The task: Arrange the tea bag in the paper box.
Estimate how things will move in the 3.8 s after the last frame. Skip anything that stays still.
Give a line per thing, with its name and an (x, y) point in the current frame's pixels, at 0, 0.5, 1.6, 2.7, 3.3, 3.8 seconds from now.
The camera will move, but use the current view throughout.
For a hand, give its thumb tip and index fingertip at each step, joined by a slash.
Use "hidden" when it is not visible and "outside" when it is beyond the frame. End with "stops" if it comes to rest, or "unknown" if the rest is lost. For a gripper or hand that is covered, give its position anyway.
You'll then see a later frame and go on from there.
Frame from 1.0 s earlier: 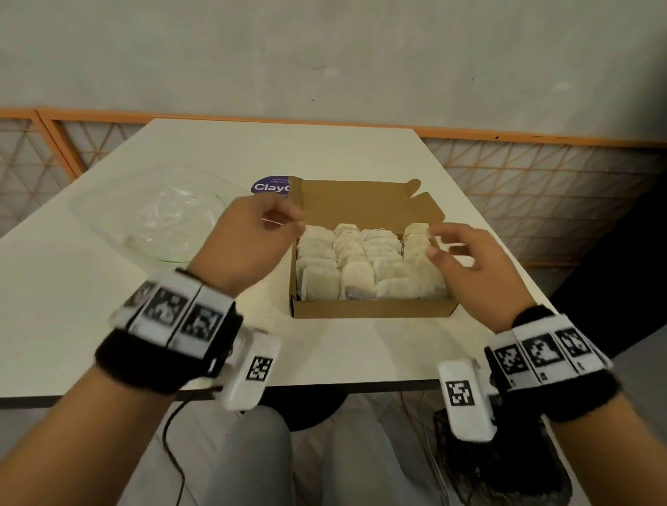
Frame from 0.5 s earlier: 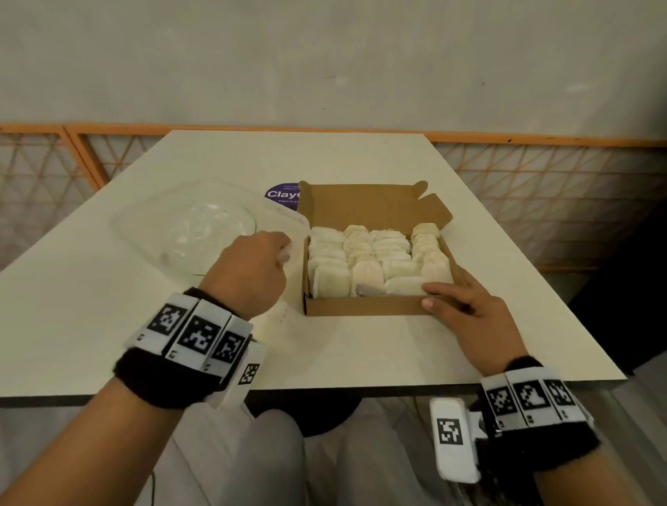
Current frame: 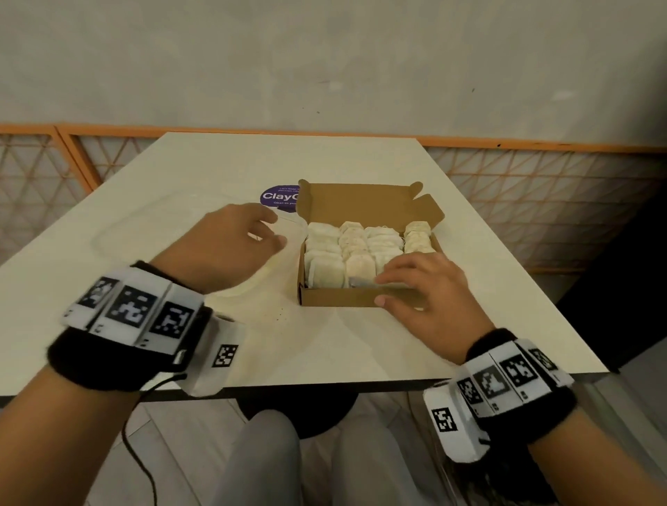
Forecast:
clear plastic container: (200, 240) (201, 256) (210, 251) (211, 262) stops
clear zip bag with green seal: (200, 239) (200, 239) (200, 239) (230, 240) (238, 209) (256, 219)
left hand: (286, 233)/(281, 220) (147, 199)/(148, 188) (155, 268)/(135, 250) (217, 253)/(207, 245) (219, 187)/(217, 175) (252, 221)/(263, 221)
right hand: (376, 298)/(370, 283) (376, 221)/(373, 259) (445, 264)/(446, 235) (298, 211)/(296, 195) (289, 207)/(297, 203) (264, 253)/(254, 232)

